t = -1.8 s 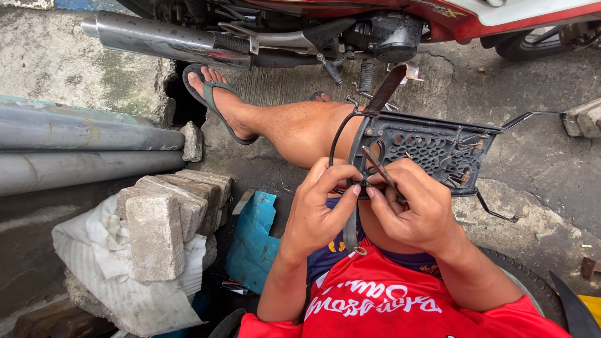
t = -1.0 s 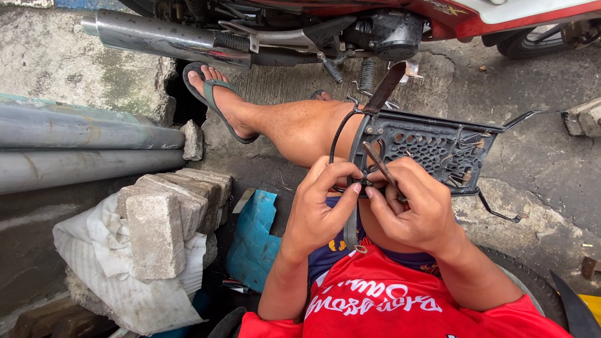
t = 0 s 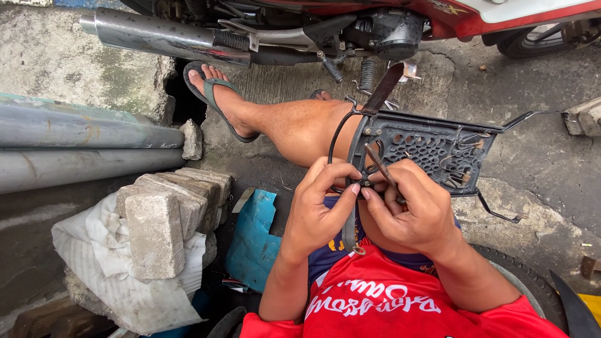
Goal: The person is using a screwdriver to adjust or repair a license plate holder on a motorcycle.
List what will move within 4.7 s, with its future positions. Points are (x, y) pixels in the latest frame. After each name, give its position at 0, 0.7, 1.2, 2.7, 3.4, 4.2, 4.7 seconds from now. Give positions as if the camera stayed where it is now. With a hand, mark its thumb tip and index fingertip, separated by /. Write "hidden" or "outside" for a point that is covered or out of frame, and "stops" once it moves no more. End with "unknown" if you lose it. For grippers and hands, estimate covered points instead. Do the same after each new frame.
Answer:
screwdriver with amber handle: (388, 177) (388, 177) (384, 175) (516, 181) (550, 214) (498, 207) (484, 226)
right hand: (368, 181)/(370, 179) (370, 181)/(370, 177) (370, 178)/(370, 176) (537, 178)/(508, 124) (568, 223)/(501, 206) (443, 209)/(416, 195) (415, 217)/(398, 203)

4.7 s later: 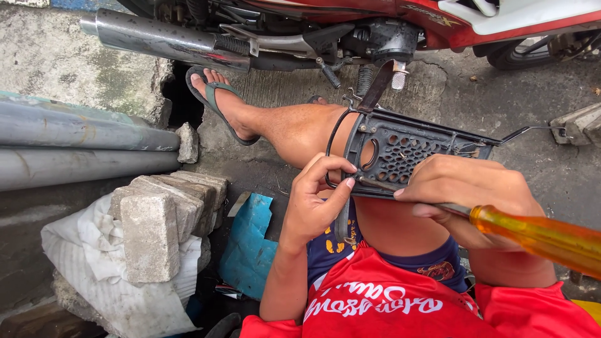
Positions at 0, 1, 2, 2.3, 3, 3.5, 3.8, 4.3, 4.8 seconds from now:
black perforated holder with wire brackets: (414, 154) (426, 157) (427, 162) (429, 165) (427, 166) stops
screwdriver with amber handle: (484, 219) (475, 242) (478, 224) (478, 228) (478, 236) (487, 232) (474, 219) stops
left hand: (350, 179)/(354, 172) (367, 183)/(376, 178) (371, 184)/(379, 181) (371, 187)/(373, 179) (362, 184)/(375, 175) (361, 182)/(376, 172) (360, 181)/(380, 177) (358, 181)/(377, 177) (359, 191)/(358, 178)
right hand: (417, 212)/(400, 199) (403, 234)/(396, 196) (574, 259)/(542, 216) (524, 286)/(547, 226) (551, 287)/(567, 262) (546, 274)/(594, 231) (513, 283)/(506, 203) (506, 258)/(499, 210) (511, 256)/(502, 210)

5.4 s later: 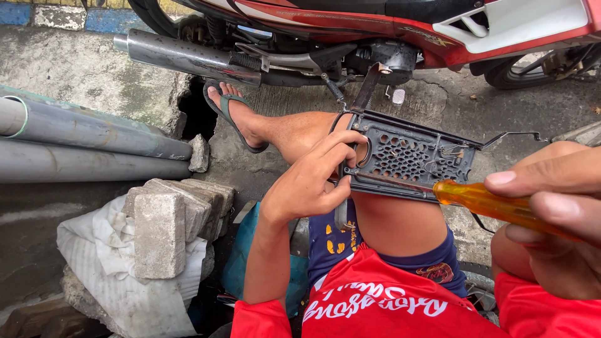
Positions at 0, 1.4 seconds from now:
screwdriver with amber handle: (465, 195) (556, 192)
right hand: (524, 214)/(505, 176) (580, 177)/(561, 163)

